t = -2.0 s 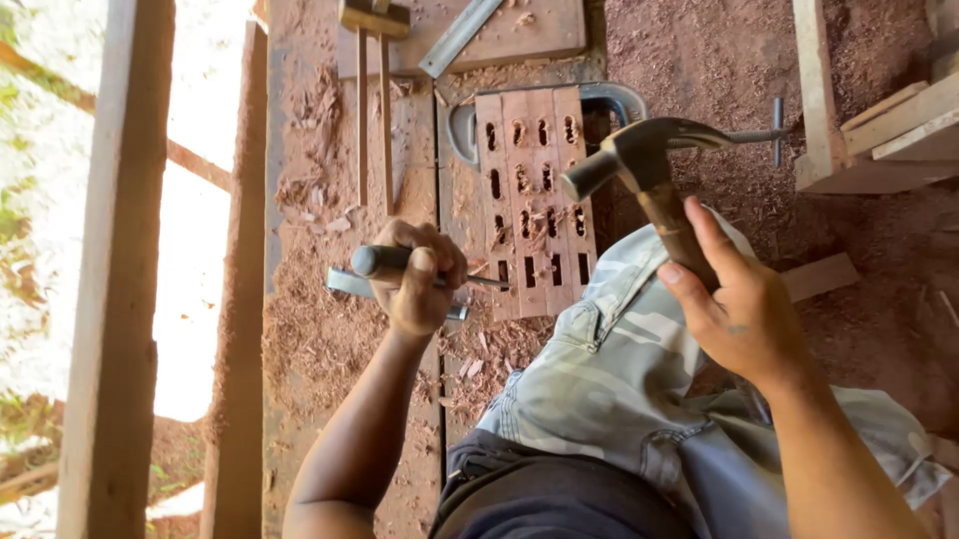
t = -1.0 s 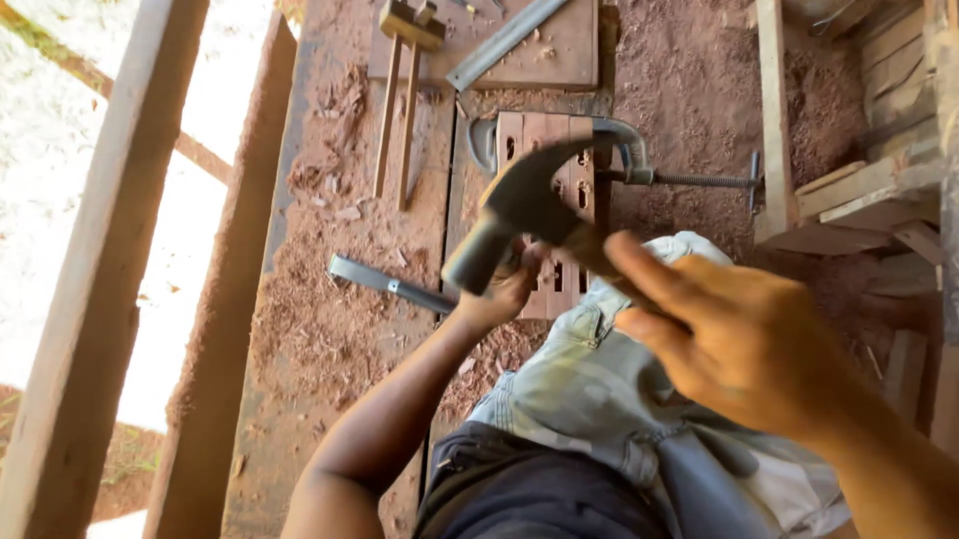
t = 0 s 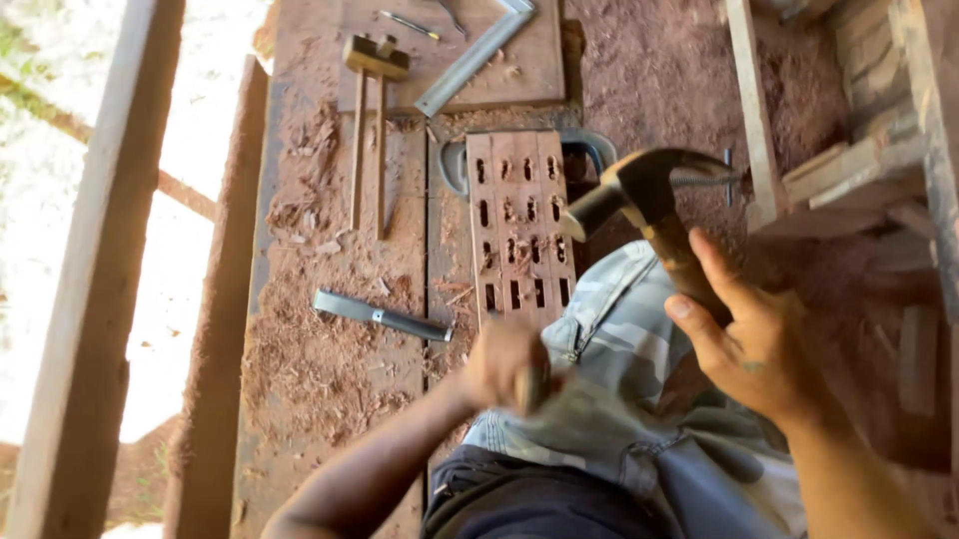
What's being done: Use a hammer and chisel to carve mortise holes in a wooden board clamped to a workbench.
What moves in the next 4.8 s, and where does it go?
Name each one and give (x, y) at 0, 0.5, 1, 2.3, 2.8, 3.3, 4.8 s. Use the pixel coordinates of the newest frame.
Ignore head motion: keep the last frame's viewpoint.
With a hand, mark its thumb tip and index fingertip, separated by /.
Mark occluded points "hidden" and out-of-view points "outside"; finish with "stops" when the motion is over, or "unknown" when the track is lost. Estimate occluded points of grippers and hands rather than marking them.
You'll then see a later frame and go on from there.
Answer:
claw hammer with wooden handle: (671, 247) (667, 252) (670, 247) (556, 289) (682, 255) (695, 258) (675, 280)
narrow chisel with brown wooden handle: (527, 382) (447, 304) (485, 289) hidden (488, 228) (495, 205) (377, 273)
left hand: (559, 344)/(530, 347) (470, 358)/(426, 338) (497, 284)/(484, 287) (531, 259)/(523, 255) (529, 227)/(515, 245) (492, 148)/(499, 146) (380, 318)/(367, 312)
right hand: (679, 306)/(697, 241) (669, 294)/(685, 238) (668, 299)/(691, 240) (577, 340)/(569, 283) (685, 311)/(700, 246) (693, 310)/(708, 256) (673, 330)/(695, 276)

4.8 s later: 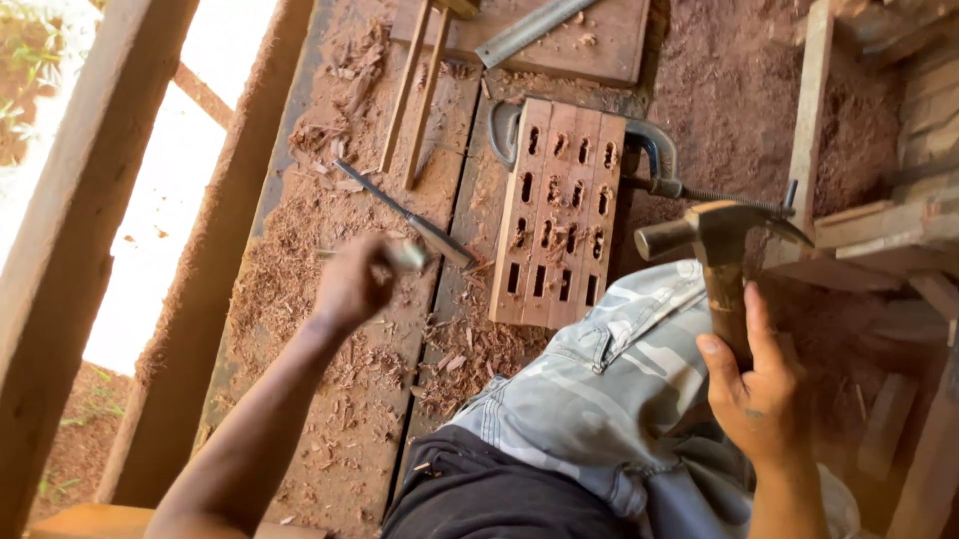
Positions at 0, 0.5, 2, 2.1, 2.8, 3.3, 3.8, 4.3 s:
claw hammer with wooden handle: (725, 296) (728, 298) (724, 298) (724, 298) (768, 276) (724, 260) (713, 265) (704, 255)
wide chisel with dark handle: (382, 255) (512, 204) (512, 212) (513, 217) (525, 233) (544, 238) stops
left hand: (393, 267)/(382, 258) (542, 216)/(536, 191) (547, 226)/(533, 228) (550, 231)/(533, 232) (553, 244)/(537, 245) (564, 248)/(559, 240) (573, 260)/(562, 248) (579, 250)/(571, 249)
right hand: (708, 345)/(748, 297) (712, 344)/(753, 294) (708, 341)/(752, 291) (706, 340)/(751, 289) (724, 325)/(779, 239) (701, 317)/(738, 245) (706, 320)/(714, 279) (713, 329)/(723, 279)

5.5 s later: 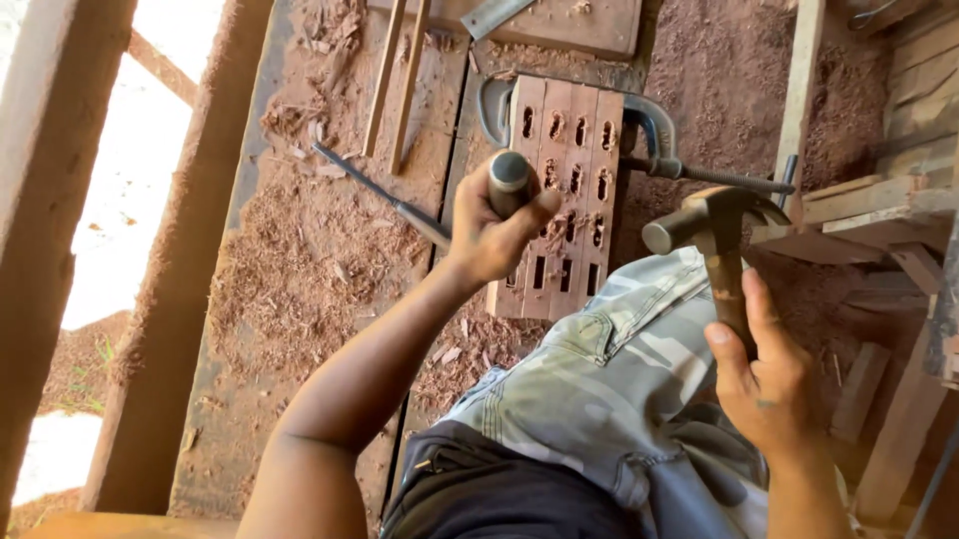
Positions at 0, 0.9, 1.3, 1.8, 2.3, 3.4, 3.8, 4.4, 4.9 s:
claw hammer with wooden handle: (725, 281) (753, 269) (631, 267) (625, 260) (667, 306) (750, 266) (751, 264) (754, 259) (749, 256)
narrow chisel with brown wooden handle: (393, 202) (393, 202) (393, 202) (393, 202) (393, 202) (401, 200) (352, 59) (593, 199) (563, 210)
wide chisel with dark handle: (509, 186) (539, 208) (530, 239) (521, 272) (512, 301) (390, 288) stops
left hand: (558, 196)/(535, 194) (580, 223)/(558, 217) (579, 242)/(581, 220) (572, 256)/(580, 232) (546, 280)/(528, 281) (429, 229)/(442, 219) outside (613, 216)/(588, 185) (554, 230)/(562, 199)
right hand: (721, 330)/(749, 275) (738, 319)/(780, 253) (666, 319)/(665, 242) (658, 330)/(664, 261) (676, 356)/(691, 290) (742, 303)/(774, 254) stops

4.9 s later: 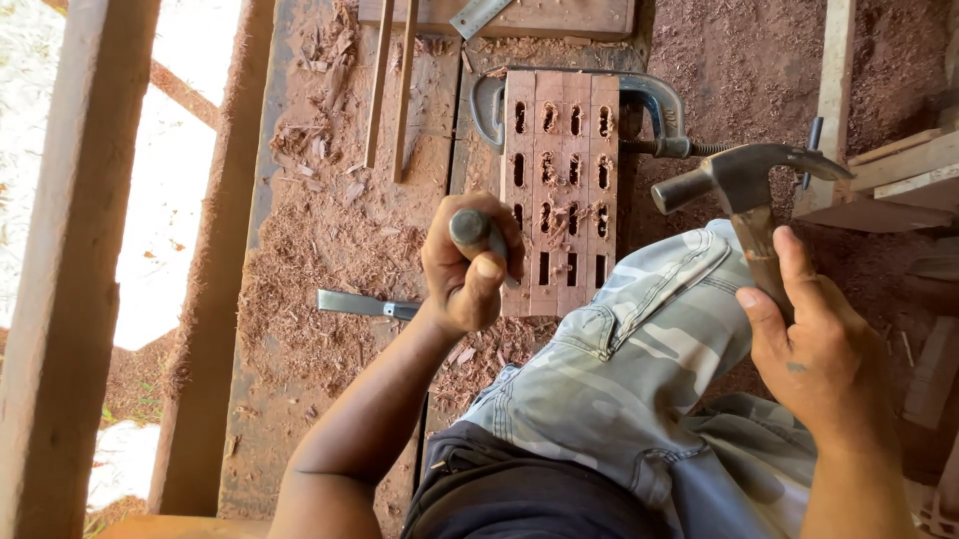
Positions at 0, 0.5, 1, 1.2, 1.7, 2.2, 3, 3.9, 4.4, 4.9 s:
claw hammer with wooden handle: (760, 247) (762, 247) (762, 251) (798, 231) (657, 258) (718, 247) (725, 258) (754, 294) (756, 344) (773, 380)
narrow chisel with brown wooden handle: (485, 243) (479, 237) (475, 241) (489, 240) (506, 210) (522, 182) (444, 220) (502, 259) (459, 219) (482, 251)
left hand: (495, 257)/(511, 221) (480, 249)/(497, 213) (504, 232)/(501, 220) (537, 234)/(511, 249) (547, 272)/(537, 259) (552, 183)/(525, 206) (504, 195)/(465, 190) (549, 241)/(536, 244) (499, 192)/(486, 203) (523, 232)/(511, 237)
right hand: (752, 293)/(783, 235) (754, 293)/(787, 234) (754, 292)/(787, 236) (770, 298)/(827, 204) (678, 331)/(692, 257) (722, 314)/(754, 237) (720, 306)/(756, 246) (731, 342)/(787, 294) (726, 391)/(796, 342) (725, 410)/(813, 384)

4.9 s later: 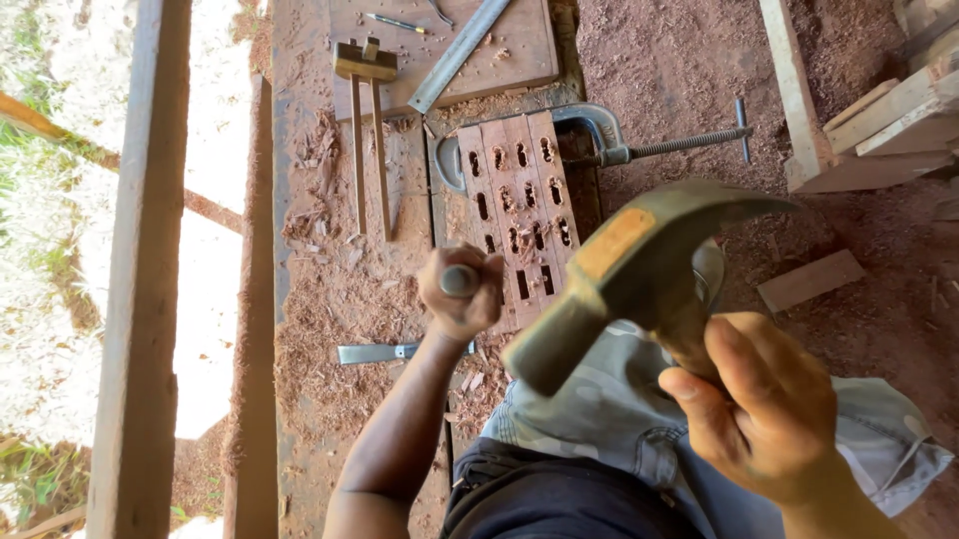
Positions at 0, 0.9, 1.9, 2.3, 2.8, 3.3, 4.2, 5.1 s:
claw hammer with wooden handle: (689, 332) (601, 291) (645, 237) (633, 239) (634, 243) (634, 241) (682, 261) (634, 257)
narrow chisel with brown wooden handle: (463, 283) (510, 375) (410, 170) (449, 245) (445, 263) (449, 268) (525, 363) (491, 260)
left hand: (488, 259)/(477, 265) (536, 346)/(527, 360) (400, 138)/(407, 100) (488, 226)/(460, 224) (483, 245)/(467, 257) (485, 249)/(468, 262) (563, 327)/(523, 331) (505, 269)/(496, 247)
right hand: (668, 371)/(707, 326) (627, 325)/(624, 271) (655, 280)/(664, 220) (646, 280)/(652, 225) (648, 284)/(653, 227) (647, 281)/(655, 225) (700, 312)/(700, 250) (647, 298)/(649, 246)

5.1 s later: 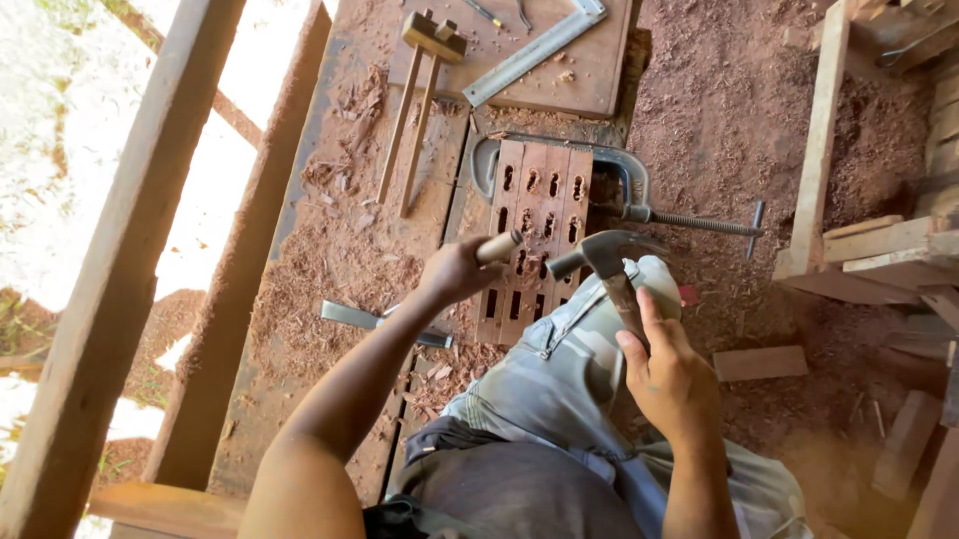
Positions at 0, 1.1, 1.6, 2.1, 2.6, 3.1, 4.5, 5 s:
claw hammer with wooden handle: (623, 299) (620, 303) (613, 303) (604, 302) (599, 304) (601, 303) (655, 303) (649, 320)
narrow chisel with brown wooden handle: (489, 253) (482, 265) (464, 240) (472, 244) (480, 250) (493, 268) (495, 268) (488, 258)
left hand: (499, 266)/(497, 242) (516, 250)/(492, 253) (507, 237)/(484, 243) (510, 251)/(495, 248) (514, 261)/(500, 260) (526, 288)/(514, 281) (528, 279)/(503, 279) (523, 265)/(495, 269)
right hand: (622, 340)/(640, 294) (618, 342)/(638, 295) (615, 345)/(631, 295) (602, 340)/(622, 291) (595, 344)/(617, 296) (598, 346)/(621, 298) (646, 338)/(670, 283) (642, 353)/(663, 293)

